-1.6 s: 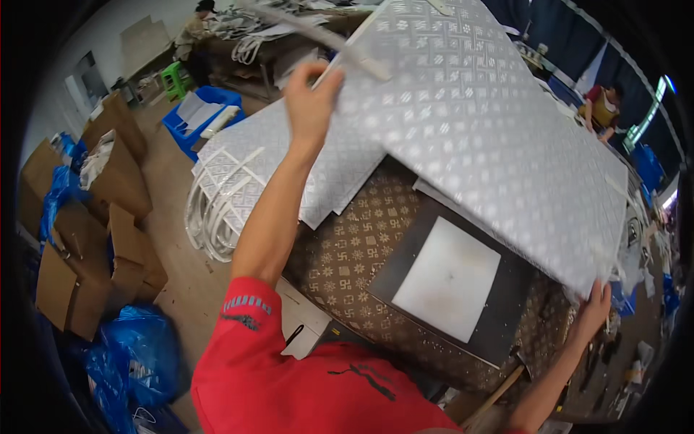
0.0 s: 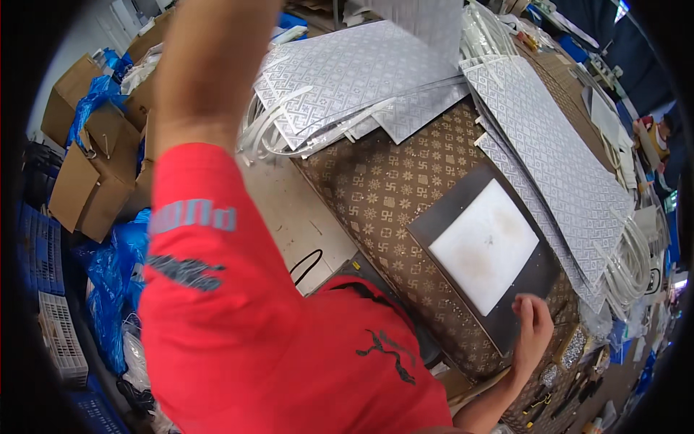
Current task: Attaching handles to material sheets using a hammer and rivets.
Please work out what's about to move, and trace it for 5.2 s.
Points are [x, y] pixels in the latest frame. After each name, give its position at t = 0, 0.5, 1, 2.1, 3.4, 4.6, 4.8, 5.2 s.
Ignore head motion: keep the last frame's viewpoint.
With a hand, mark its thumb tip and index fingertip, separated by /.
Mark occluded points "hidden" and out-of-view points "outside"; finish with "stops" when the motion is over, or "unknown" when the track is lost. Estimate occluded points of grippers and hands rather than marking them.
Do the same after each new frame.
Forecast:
silver patterned sheet with white handles: [423, 22] [297, 63] [416, 100] [437, 184] stops
hammer with wooden handle: [511, 384] [511, 384] hidden [504, 379] [534, 411] [582, 306] [568, 318] [560, 315]
thin metal punch rod: hidden hidden hidden [522, 197] [527, 215] [536, 191] [543, 221] [539, 226]
right hand: [530, 302]/[523, 302] [489, 126]/[445, 121] [614, 253]/[612, 229] [488, 385]/[487, 385] [512, 413]/[502, 412] [548, 333]/[536, 341] [535, 346]/[524, 349] [529, 343]/[519, 345]

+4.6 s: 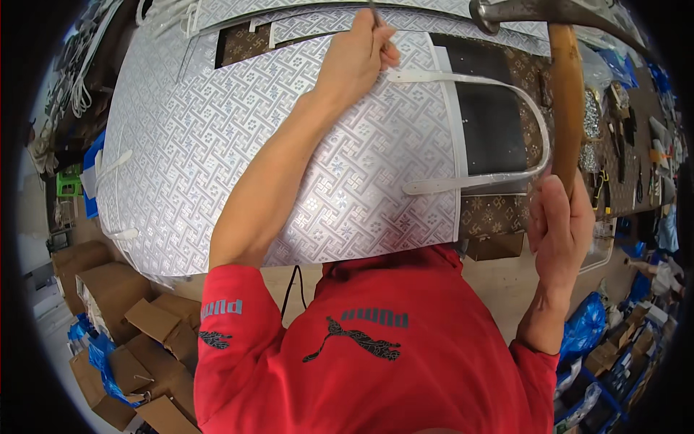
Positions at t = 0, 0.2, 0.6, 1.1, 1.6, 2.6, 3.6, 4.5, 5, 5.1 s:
hammer with wooden handle: [566, 103] [561, 126] [547, 125] [498, 90] [508, 198] [521, 189] [587, 209] [638, 280] [550, 239] [549, 237]
thin metal punch rod: [376, 18] [420, 36] [422, 44] [425, 66] [382, 20] [413, 129] [406, 81] [454, 135] [414, 65] [424, 46]
left hand: [399, 48]/[396, 51] [422, 57]/[419, 58] [424, 65]/[421, 63] [426, 72]/[420, 67] [392, 33]/[389, 41] [416, 146]/[415, 145] [422, 133]/[416, 133] [449, 150]/[444, 142] [422, 90]/[415, 86] [428, 77]/[425, 63]
right hand: [549, 173]/[541, 189] [545, 189]/[535, 198] [535, 186]/[526, 194] [537, 157]/[538, 164] [470, 233]/[474, 229] [501, 228]/[494, 234] [550, 253]/[536, 262] [569, 257]/[556, 259] [538, 258]/[524, 276] [532, 256]/[520, 273]

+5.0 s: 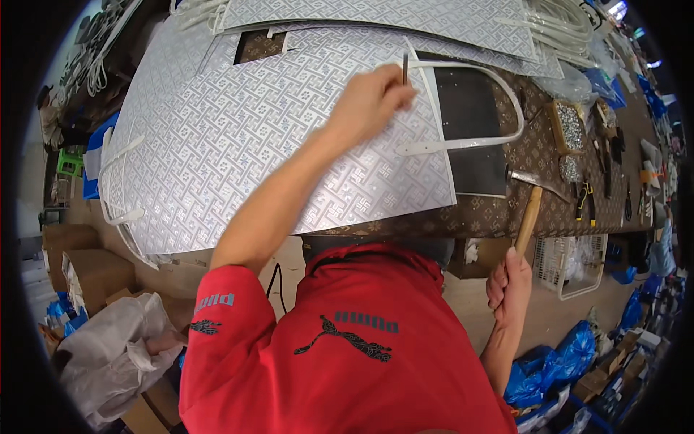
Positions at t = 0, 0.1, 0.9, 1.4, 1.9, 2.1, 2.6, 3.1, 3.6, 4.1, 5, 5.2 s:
silver patterned sheet with white handles: [271, 136] [271, 136] [355, 88] [449, 13] [253, 133] [281, 132] [273, 144] stops
hammer with wooden handle: [528, 222] [528, 223] [511, 248] [516, 242] [516, 242] [516, 242] [516, 242] [519, 209] [567, 215] [489, 121] [508, 91] [523, 120]
thin metal punch rod: [406, 71] [414, 55] hidden hidden hidden [101, 134] [348, 41] [393, 52] [396, 53] [407, 55] [403, 29] [406, 36]
left hand: [411, 91]/[406, 88] [417, 81]/[416, 69] outside unknown
right hand: [519, 245]/[508, 263] [515, 246]/[504, 263] [513, 241]/[506, 232] [458, 151]/[456, 135] [458, 82]/[457, 76] [424, 85]/[438, 76] [491, 100]/[500, 85] [512, 228]/[498, 232] [542, 228]/[530, 243] [492, 163]/[490, 172] [493, 145]/[498, 129] [501, 147]/[504, 135]

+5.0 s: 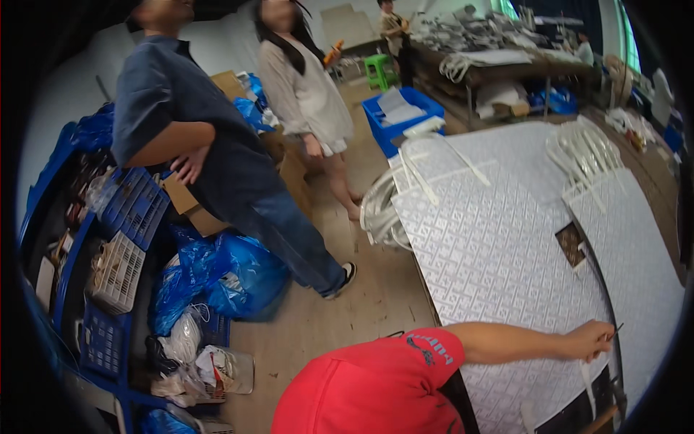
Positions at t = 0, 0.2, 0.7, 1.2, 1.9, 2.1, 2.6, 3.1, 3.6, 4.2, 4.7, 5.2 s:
silver patterned sheet with white handles: [499, 271] [499, 271] [499, 271] [499, 271] [499, 271] [504, 292] stops
hammer with wooden handle: [602, 418] outside outside outside hidden outside outside outside hidden outside hidden outside
thin metal punch rod: [615, 331] [611, 337] [601, 351] [601, 355] [604, 353] [608, 346] [541, 389] [541, 396] [565, 364] [547, 402] [544, 411] [575, 350]
left hand: [604, 350]/[602, 344] [600, 358]/[602, 353] [592, 362]/[592, 362] [591, 366]/[592, 363] [593, 359]/[592, 358] [602, 355]/[599, 356] [531, 396]/[532, 398] [531, 398]/[533, 397] [541, 388]/[542, 390] [536, 408]/[536, 408] [534, 415]/[536, 410] [556, 384]/[552, 385]

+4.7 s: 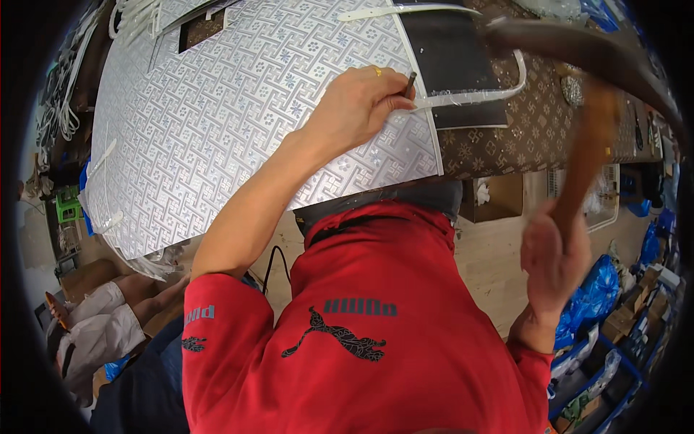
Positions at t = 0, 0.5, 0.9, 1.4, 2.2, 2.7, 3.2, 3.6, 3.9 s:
silver patterned sheet with white handles: [249, 114] [249, 114] [249, 114] [244, 121] [275, 122] outside outside stops
hammer with wooden handle: [588, 146] [549, 163] [532, 172] [516, 169] [516, 169] [516, 169] [516, 169] [533, 155] [554, 147]
thin metal punch rod: [410, 86] [327, 31] [146, 167] hidden hidden hidden [131, 127] [139, 121] [141, 122]
left hand: [409, 101]/[404, 96] [370, 63]/[371, 70] [167, 177]/[165, 162] [161, 241]/[172, 240] [149, 271]/[148, 263] [168, 2]/[176, 9] [155, 122]/[141, 130] [160, 123]/[149, 129] [156, 132]/[148, 137]
right hand: [533, 215]/[533, 223] [534, 208]/[529, 231] [527, 189]/[520, 201] [429, 155]/[427, 145] [426, 146]/[423, 128] outside [525, 171]/[521, 170] [527, 161]/[522, 170] [533, 162]/[533, 173]

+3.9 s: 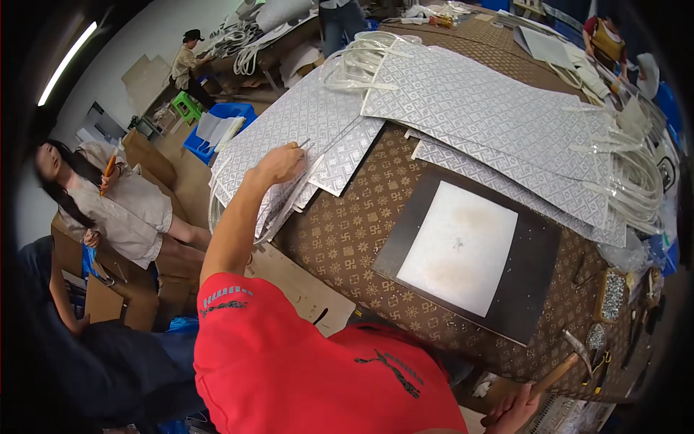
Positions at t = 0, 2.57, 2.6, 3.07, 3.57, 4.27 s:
silver patterned sheet with white handles: [291, 125] [564, 33] [614, 26] hidden [394, 127] [363, 224]
hammer with wooden handle: [551, 378] [518, 371] [518, 371] [518, 371] [518, 371] hidden
thin metal punch rod: [303, 144] hidden hidden hidden hidden [315, 196]

